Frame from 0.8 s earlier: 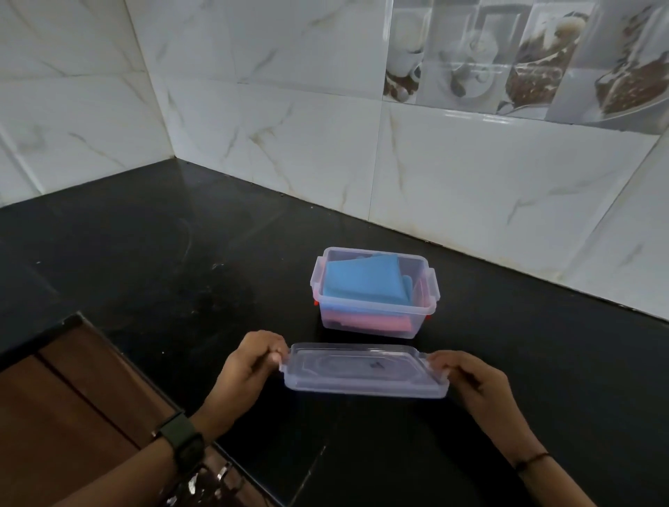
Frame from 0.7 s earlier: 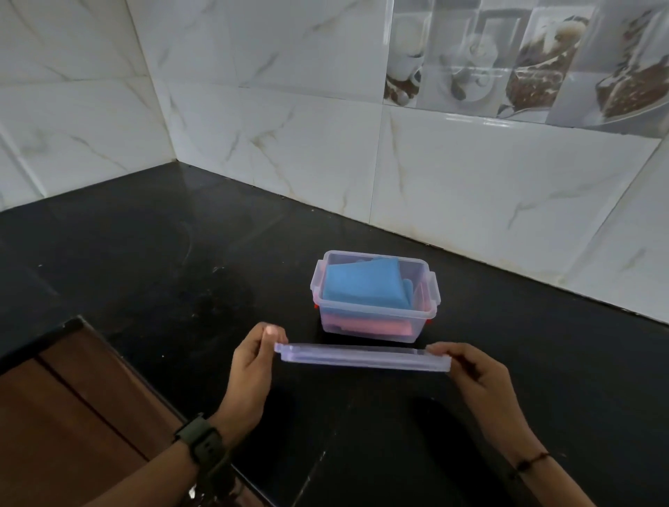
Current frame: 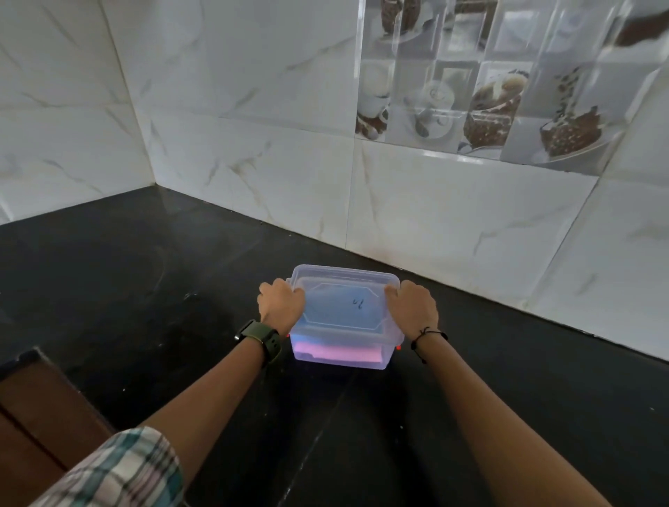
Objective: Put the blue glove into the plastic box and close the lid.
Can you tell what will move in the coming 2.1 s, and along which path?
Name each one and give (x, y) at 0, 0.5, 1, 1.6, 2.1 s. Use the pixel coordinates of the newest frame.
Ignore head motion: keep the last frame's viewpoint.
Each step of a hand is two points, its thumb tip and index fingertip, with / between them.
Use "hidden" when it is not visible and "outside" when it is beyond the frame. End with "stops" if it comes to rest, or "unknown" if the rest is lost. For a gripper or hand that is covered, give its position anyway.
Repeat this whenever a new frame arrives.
clear plastic lid: (345, 299) (347, 304) (437, 304) (497, 302) (495, 290)
clear plastic box with blue and pink gloves: (344, 327) (345, 329) (435, 326) (494, 321) (492, 306)
left hand: (294, 288)/(281, 290) (291, 291)/(295, 302) (385, 283)/(384, 298) (448, 274)/(441, 286) (449, 261)/(443, 273)
right hand: (393, 283)/(395, 301) (396, 289)/(396, 302) (495, 297)/(505, 304) (558, 301)/(568, 310) (553, 288)/(557, 297)

